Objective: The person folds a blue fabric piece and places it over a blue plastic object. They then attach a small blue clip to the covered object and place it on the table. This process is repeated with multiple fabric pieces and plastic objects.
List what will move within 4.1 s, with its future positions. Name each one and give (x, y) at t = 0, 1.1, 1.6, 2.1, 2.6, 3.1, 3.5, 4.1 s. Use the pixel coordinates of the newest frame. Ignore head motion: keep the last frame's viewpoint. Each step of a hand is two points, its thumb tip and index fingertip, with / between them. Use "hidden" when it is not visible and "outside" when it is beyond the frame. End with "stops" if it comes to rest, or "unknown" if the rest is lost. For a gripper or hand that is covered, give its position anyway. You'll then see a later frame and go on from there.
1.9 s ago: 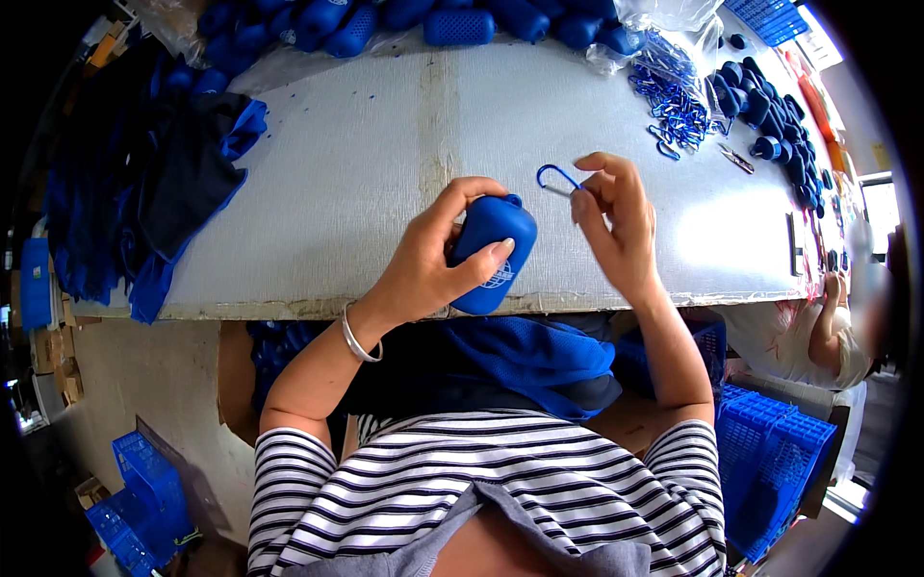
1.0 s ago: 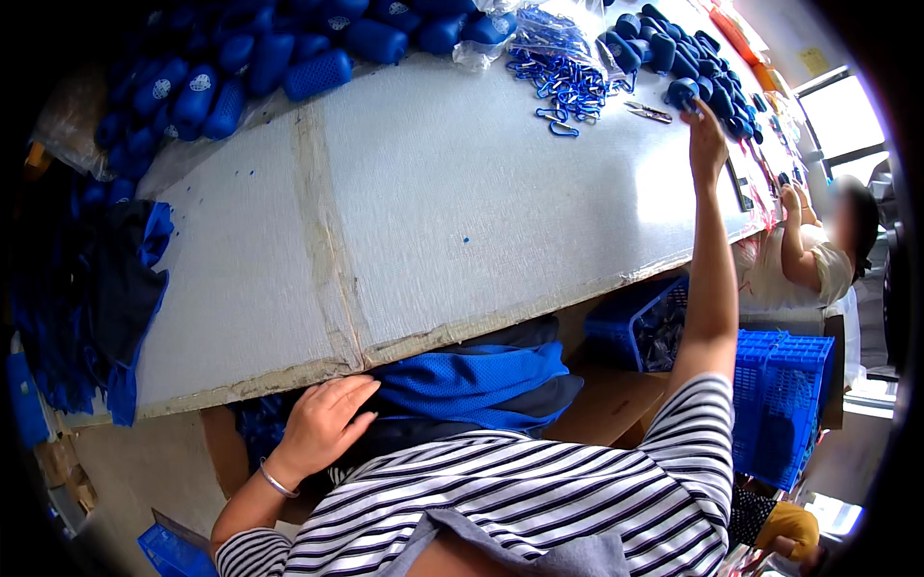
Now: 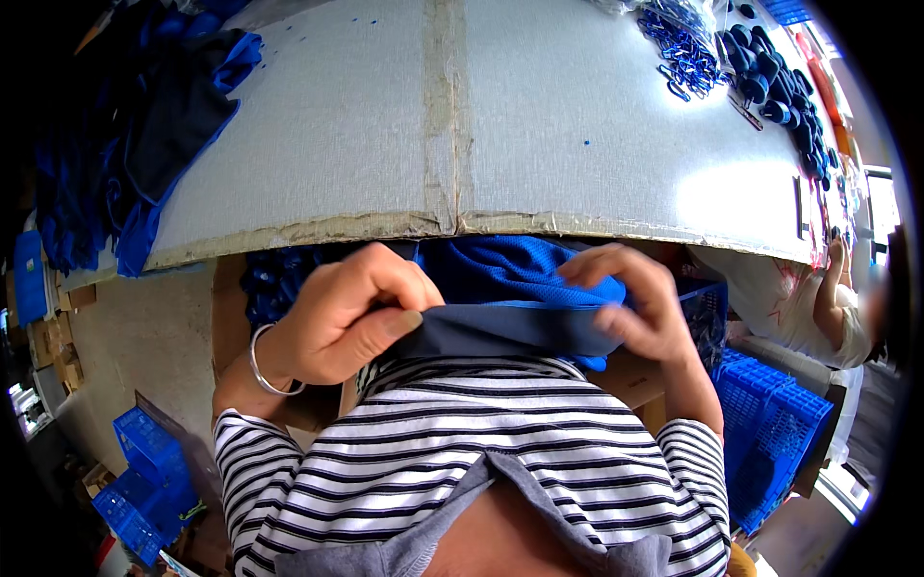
blue and black towel: (498, 320) (426, 274) (445, 151) (439, 137) (473, 169) (512, 142) (489, 173) (481, 147)
left hand: (414, 321)/(412, 309) (99, 275)/(109, 263) (187, 164)/(182, 177) (524, 135)/(543, 177) (492, 76)/(479, 77) (172, 126)/(165, 118) (317, 57)/(320, 45) (295, 199)/(310, 159)
right hand: (587, 313)/(584, 288) (789, 294)/(789, 278) (716, 110)/(714, 111) (545, 168)/(552, 159) (589, 112)/(591, 101) (815, 228)/(812, 204) (656, 91)/(658, 85) (662, 208)/(665, 170)

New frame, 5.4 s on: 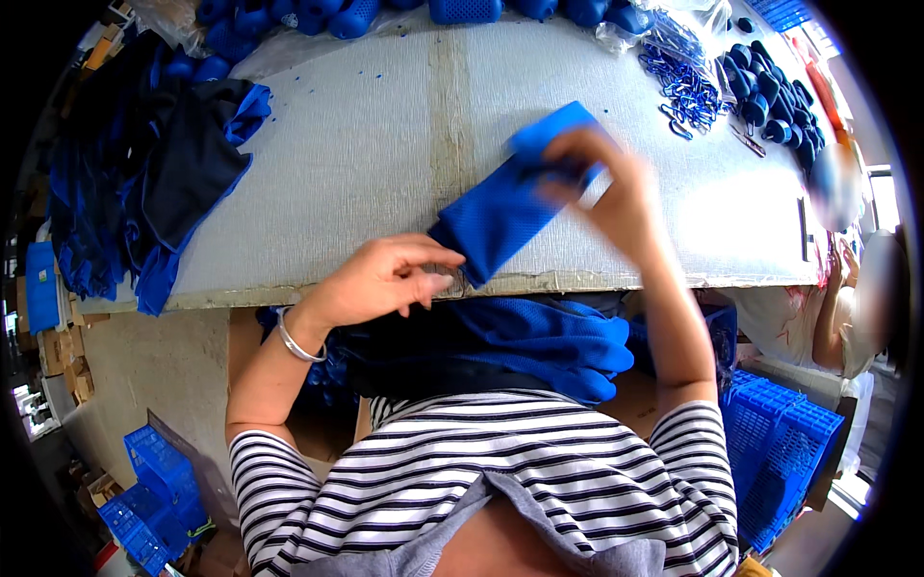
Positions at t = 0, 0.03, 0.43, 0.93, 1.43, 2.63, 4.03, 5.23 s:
blue and black towel: (513, 199) (527, 189) (534, 197) (552, 172) (556, 154) (594, 160) (549, 180) hidden
blue silicone case: hidden hidden hidden hidden hidden (444, 143) (527, 158) (487, 137)
left hand: (443, 280)/(461, 268) (453, 284)/(471, 276) (489, 216)/(494, 216) (512, 234)/(535, 214) (547, 140)/(539, 130) (470, 114)/(460, 102) (567, 235)/(556, 228) (440, 134)/(440, 101)
right hand: (550, 202)/(551, 163) (521, 255)/(516, 214) (534, 242)/(542, 215) (552, 227)/(562, 197) (570, 149)/(572, 147) (595, 159)/(590, 158) (585, 146)/(556, 135) (601, 157)/(596, 144)

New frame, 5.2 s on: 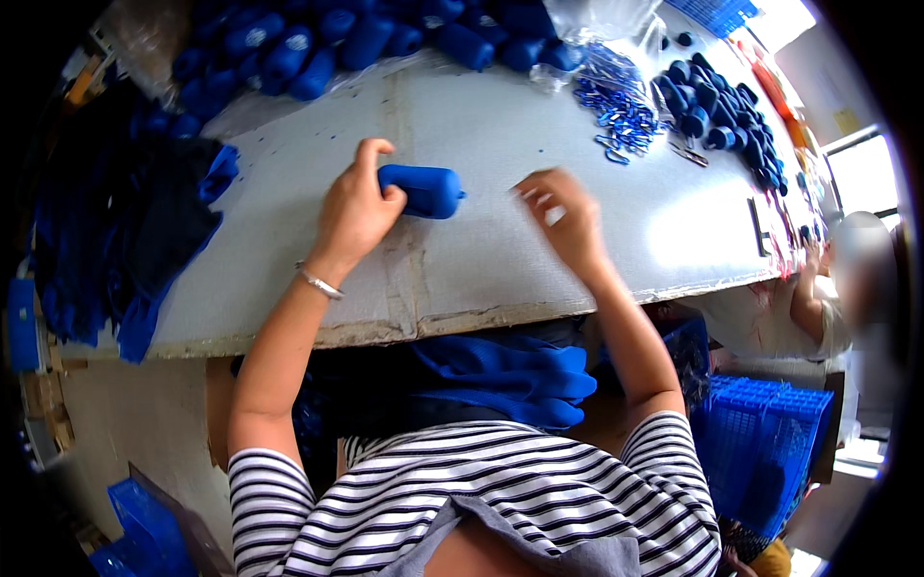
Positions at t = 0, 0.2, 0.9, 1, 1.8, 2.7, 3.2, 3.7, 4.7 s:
blue silicone case: (420, 190) (426, 187) (445, 234) (452, 248) (572, 231) (719, 141) stops
blue carabiner clip: (615, 157) (624, 155) (540, 180) (521, 196) (640, 215) hidden hidden hidden hidden
blue and black towel: (498, 372) (498, 372) (498, 372) (498, 372) (498, 372) (496, 364) (425, 351) (502, 362) (436, 204)
left hand: (386, 190)/(385, 159) (394, 184)/(417, 147) (473, 232)/(456, 185) (478, 243)/(467, 198) (458, 312)/(474, 259) (369, 364)/(369, 357) (315, 294)/(336, 292) (292, 316)/(306, 293) (313, 241)/(312, 216)
right hand: (534, 195)/(528, 183) (618, 162)/(620, 154) (548, 195)/(534, 171) (533, 212)/(514, 181) (643, 231)/(636, 204) (652, 163)/(648, 146) (511, 378)/(508, 371) (692, 405)/(678, 375) (598, 219)/(594, 196)

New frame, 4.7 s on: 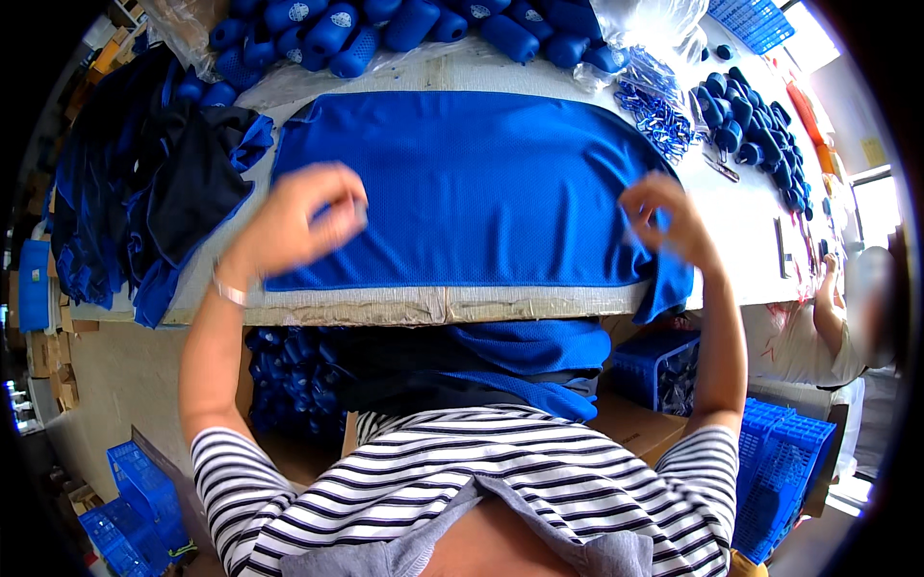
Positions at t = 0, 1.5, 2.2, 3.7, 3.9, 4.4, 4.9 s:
blue and black towel: (476, 190) (438, 253) (535, 171) (482, 268) (481, 255) (489, 240) (516, 246)
left hand: (349, 216)/(350, 191) (441, 304)/(430, 296) (349, 151)/(349, 133) (340, 330)/(354, 296) (324, 281)/(324, 272) (346, 264)/(348, 252) (472, 273)/(483, 270)
right hand: (633, 222)/(630, 199) (552, 252)/(562, 254) (736, 182)/(741, 168) (619, 324)/(627, 300) (644, 283)/(648, 275) (645, 215)/(653, 211) (481, 338)/(469, 312)

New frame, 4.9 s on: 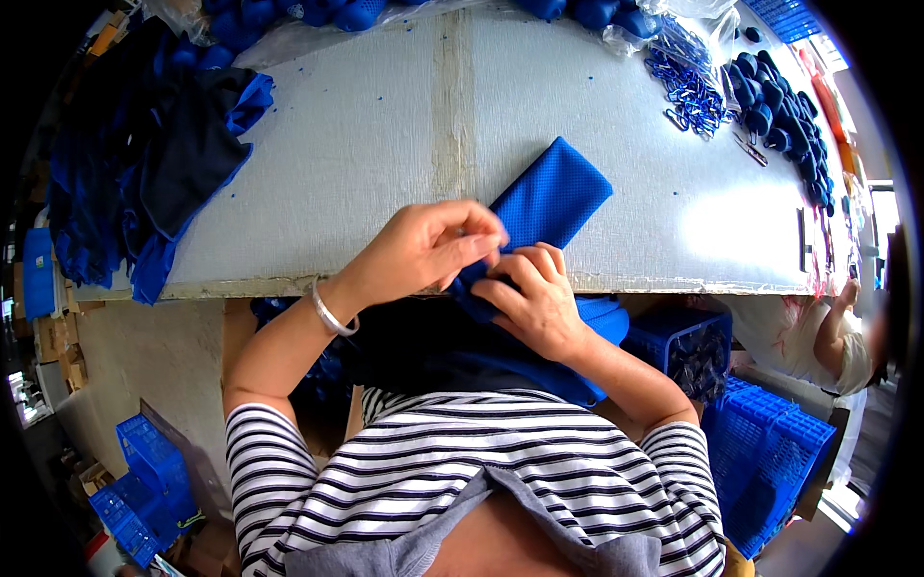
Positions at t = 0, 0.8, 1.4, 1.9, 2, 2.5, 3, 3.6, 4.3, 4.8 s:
blue and black towel: (537, 213) (554, 166) (562, 162) (554, 180) (557, 181) (491, 188) (539, 166) (510, 153) (492, 143) hidden
blue silicone case: hidden hidden hidden (364, 1) (373, 9) (453, 162) (529, 105) (506, 118) (489, 132) (459, 142)
left hand: (490, 242)/(500, 238) (549, 221)/(558, 184) (557, 132)/(570, 116) (377, 3)/(366, 5) (375, 12)/(363, 17) (449, 152)/(454, 123) (481, 170)/(469, 158) (480, 149)/(467, 134) (488, 157)/(464, 133) (431, 142)/(466, 95)
right hand: (496, 311)/(485, 284) (571, 204)/(576, 190) (543, 183)/(564, 157) (545, 191)/(573, 173) (550, 191)/(576, 170) (500, 200)/(504, 179) (539, 135)/(527, 152) (542, 178)/(534, 157) (494, 156)/(500, 135) (579, 142)/(580, 115)

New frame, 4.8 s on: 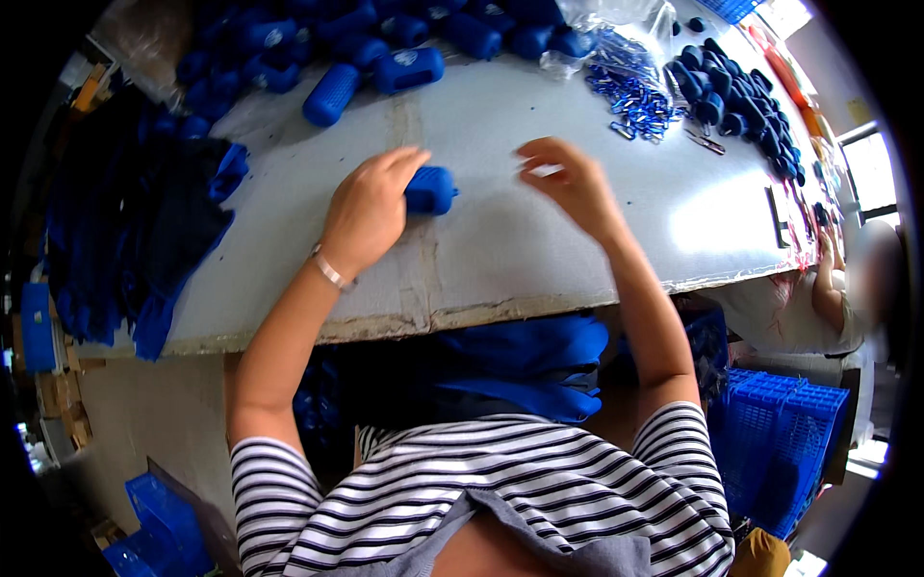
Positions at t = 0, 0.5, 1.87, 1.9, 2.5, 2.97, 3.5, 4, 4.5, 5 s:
blue silicone case: (420, 190) (432, 187) (764, 151) (763, 147) (749, 167) stops
blue carabiner clip: (622, 130) (606, 117) (757, 164) (756, 161) (744, 167) (729, 175) stops
blue and black towel: (513, 361) (513, 361) (513, 361) (513, 361) (501, 361) (432, 336) (473, 191) (487, 183) (417, 360) (427, 265)
left hand: (395, 193)/(421, 145) (428, 221)/(429, 157) (429, 392)/(449, 364) (423, 388)/(436, 357) (393, 378)/(393, 369) (347, 285)/(368, 282) (292, 168)/(304, 134) (315, 235)/(326, 221) (93, 327)/(104, 331) (192, 282)/(193, 269)
right hand: (533, 174)/(531, 148) (599, 126)/(603, 120) (749, 168)/(754, 155) (755, 164)/(760, 155) (702, 170)/(704, 153) (521, 397)/(509, 358) (694, 174)/(692, 163) (673, 203)/(665, 198) (711, 320)/(709, 305) (639, 179)/(632, 185)

